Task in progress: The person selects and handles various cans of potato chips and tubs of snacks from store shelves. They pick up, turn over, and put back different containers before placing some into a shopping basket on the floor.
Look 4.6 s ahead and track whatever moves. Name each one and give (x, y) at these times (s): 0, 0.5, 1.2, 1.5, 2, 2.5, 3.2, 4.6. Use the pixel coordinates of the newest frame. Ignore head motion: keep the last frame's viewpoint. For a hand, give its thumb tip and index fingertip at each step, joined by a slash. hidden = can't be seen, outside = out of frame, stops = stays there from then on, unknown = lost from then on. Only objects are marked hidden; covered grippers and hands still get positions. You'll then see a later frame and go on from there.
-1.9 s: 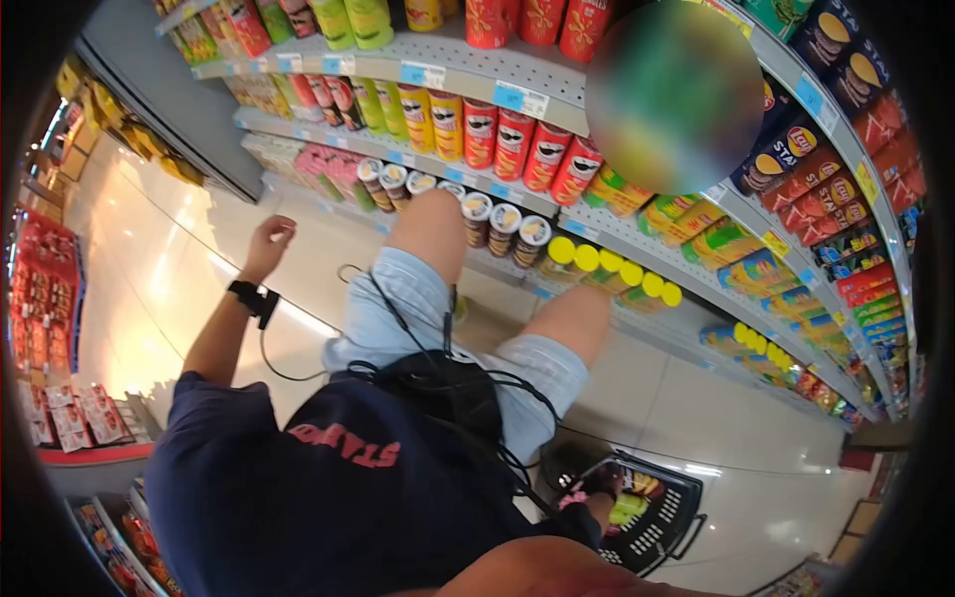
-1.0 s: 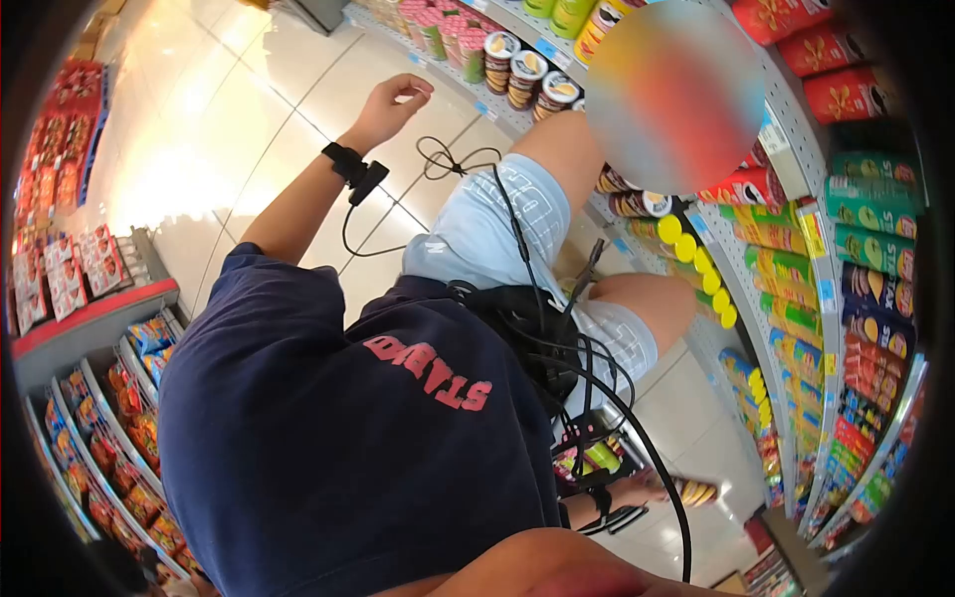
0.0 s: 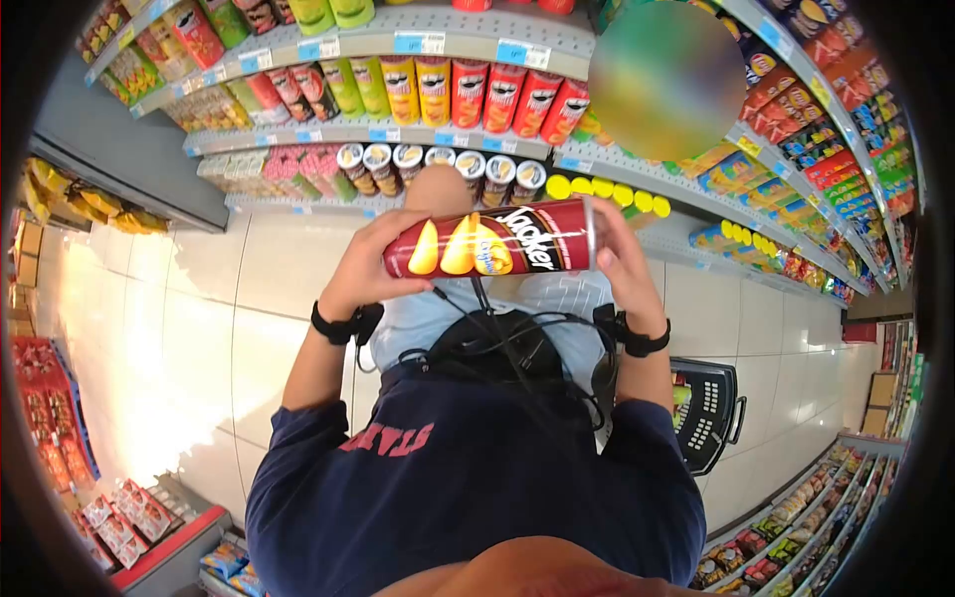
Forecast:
dark red Jacker chip can: (489, 242) (352, 119) (272, 147) (239, 175) (229, 185) (302, 133) (395, 142) (455, 110)
left hand: (433, 286)/(429, 214) (362, 197)/(331, 167) (256, 211)/(301, 174) (230, 239)/(288, 200) (230, 243)/(284, 223) (327, 202)/(285, 181) (381, 219)/(337, 171) (438, 202)/(401, 139)
right hand: (600, 251)/(581, 203) (661, 274)/(645, 250) (630, 241)/(616, 229) (616, 233)/(602, 223) (615, 235)/(600, 226) (622, 242)/(607, 236) (632, 243)/(619, 237) (678, 327)/(675, 318)

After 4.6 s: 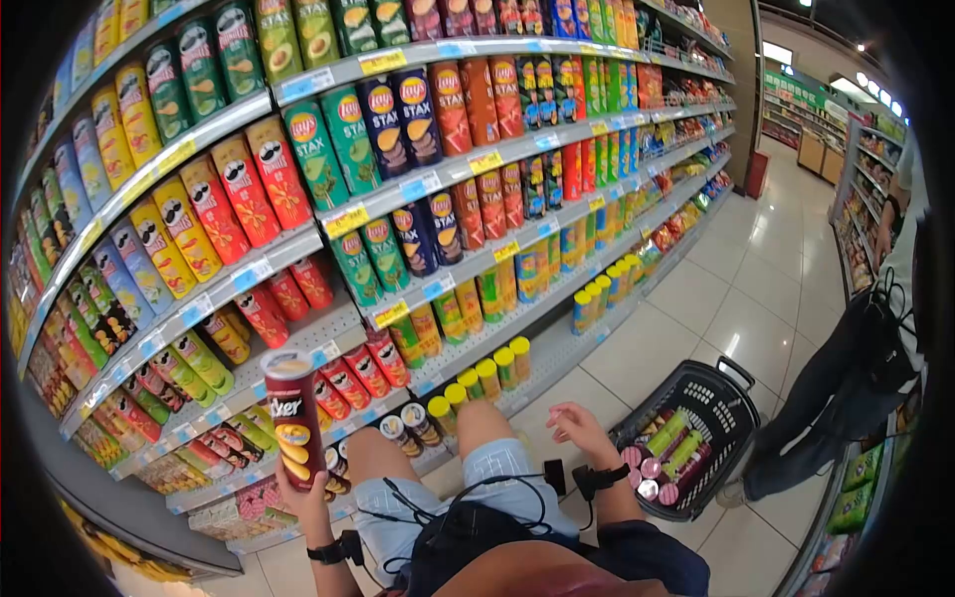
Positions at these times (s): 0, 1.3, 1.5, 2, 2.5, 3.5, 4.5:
dark red Jacker chip can: (295, 421) (330, 379) (325, 384) (373, 399) (441, 429) (418, 431) (316, 474)
left hand: (323, 475)/(282, 452) (345, 432)/(316, 413) (340, 438)/(311, 420) (372, 451)/(345, 426) (419, 461)/(407, 423) (394, 462)/(376, 429) (338, 479)/(318, 470)
right hand: (555, 417)/(551, 413) (552, 397)/(549, 394) (559, 398)/(555, 398) (572, 418)/(571, 422) (503, 409)/(502, 392) (480, 394)/(478, 388) (466, 388)/(466, 375)

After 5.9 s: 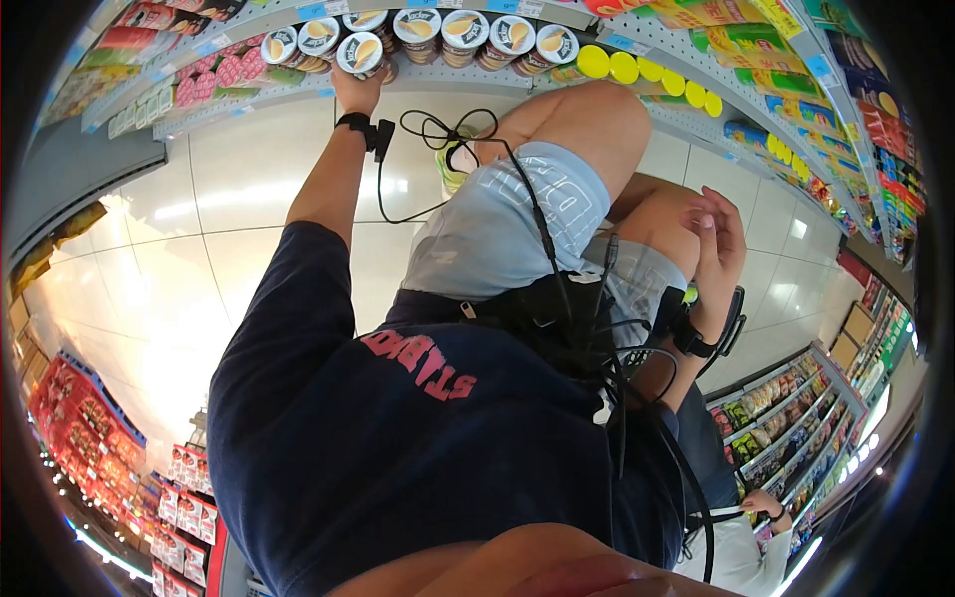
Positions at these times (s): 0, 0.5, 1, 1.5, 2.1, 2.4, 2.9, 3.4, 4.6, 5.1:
lime green Pringles can: (666, 318) (666, 318) (666, 318) (666, 318) (663, 312) (661, 310) (685, 328) (791, 305) hidden hidden
left hand: (385, 68)/(350, 54) (391, 59)/(352, 45) (382, 57)/(353, 42) (359, 83)/(352, 69) (328, 124)/(318, 107) (352, 133)/(342, 110) (374, 106)/(361, 87) (443, 84)/(439, 36) unknown
right hand: (703, 212)/(704, 190) (701, 212)/(703, 192) (726, 230)/(730, 210) (719, 350)/(711, 345) (656, 312)/(646, 314) (647, 302)/(640, 304) (688, 333)/(681, 323) (763, 351)/(770, 337) (759, 229)/(745, 207) (734, 223)/(720, 204)

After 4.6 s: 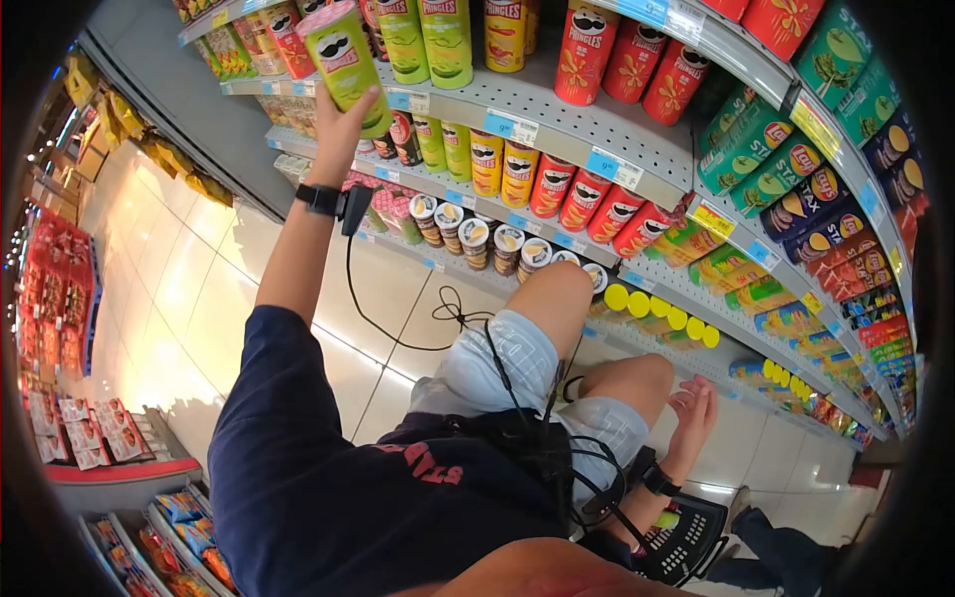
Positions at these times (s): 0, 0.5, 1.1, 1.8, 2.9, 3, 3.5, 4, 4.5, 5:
lime green Pringles can: (348, 67) (375, 40) (390, 39) (397, 27) hidden hidden (417, 31) (417, 31) (417, 31) (410, 66)
lime green Pringles can: (667, 519) (667, 519) (667, 519) (667, 519) (656, 518) (661, 516) (664, 524) (675, 549) (716, 521) (730, 467)
lime green Pringles can: (446, 39) (446, 39) (446, 39) (446, 39) hidden hidden (477, 41) stops
left hand: (376, 90)/(352, 74) (403, 60)/(383, 48) (413, 52)/(393, 40) (418, 42)/(393, 29) (421, 89)/(384, 43) (409, 96)/(376, 51) (471, 94)/(454, 62) (479, 88)/(460, 53) (484, 91)/(459, 55) (470, 92)/(452, 63)
right hand: (706, 387)/(697, 376) (687, 388)/(679, 380) (684, 389)/(676, 382) (681, 388)/(673, 382) (638, 508)/(636, 512) (637, 499)/(634, 500) (665, 524)/(656, 514) (667, 562)/(661, 547) (698, 547)/(691, 530) (711, 514)/(700, 493)

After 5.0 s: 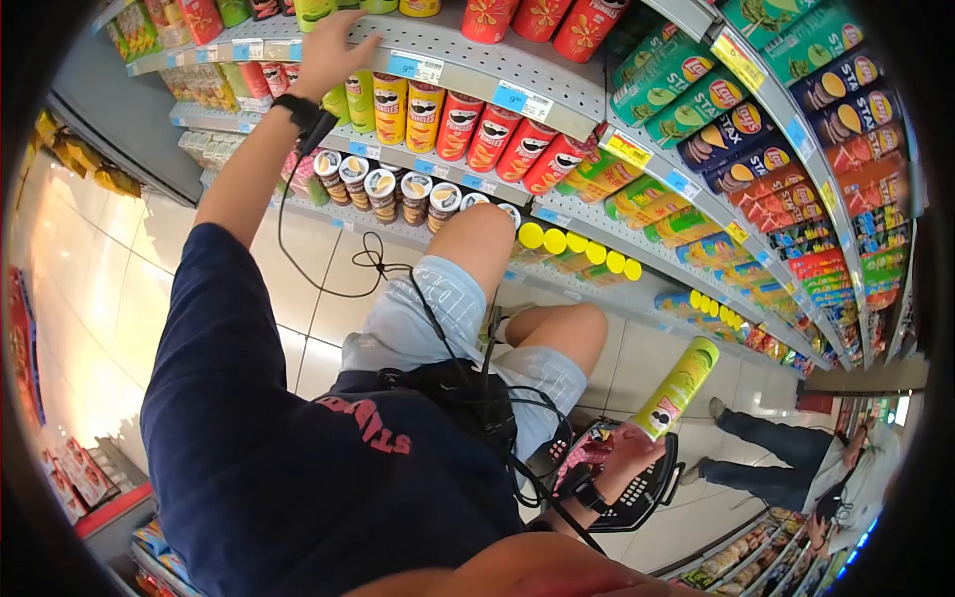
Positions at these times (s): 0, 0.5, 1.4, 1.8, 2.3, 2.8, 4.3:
lime green Pringles can: (315, 12) outside outside stops
lime green Pringles can: (675, 391) (642, 330) (569, 197) outside outside outside outside
left hand: (374, 36)/(358, 9) (316, 9)/outside (501, 201)/(539, 150) (335, 25)/outside (354, 40)/(329, 15) outside (326, 3)/outside
right hand: (666, 439)/(649, 419) (644, 390)/(625, 369) (648, 314)/(610, 295) (630, 350)/(616, 345) (616, 351)/(605, 348) (612, 360)/(602, 356) (602, 351)/(592, 347)

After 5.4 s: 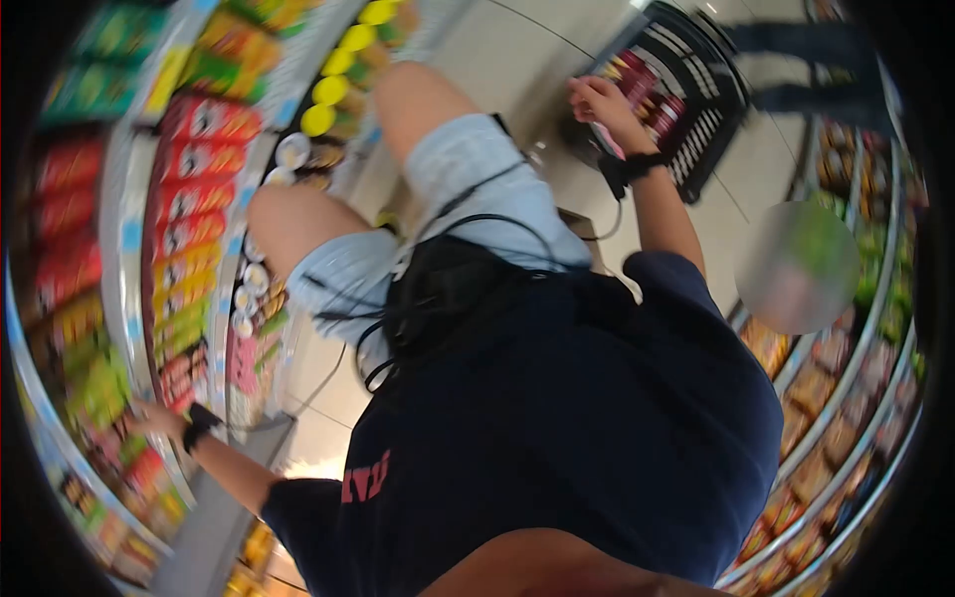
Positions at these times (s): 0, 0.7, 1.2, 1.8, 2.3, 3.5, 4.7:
lime green Pringles can: hidden hidden hidden (689, 100) (203, 341) (118, 435) (126, 431)
left hand: (135, 392)/(125, 413) (219, 336)/(195, 341) (238, 314)/(214, 307) (234, 308)/(212, 302) (268, 354)/(162, 311) (122, 425)/(120, 434) (136, 433)/(122, 428)
right hand: (574, 83)/(573, 93) (601, 128)/(629, 117) (613, 127)/(628, 133) (731, 102)/(729, 102) (223, 351)/(132, 312) outside (131, 403)/(115, 396)

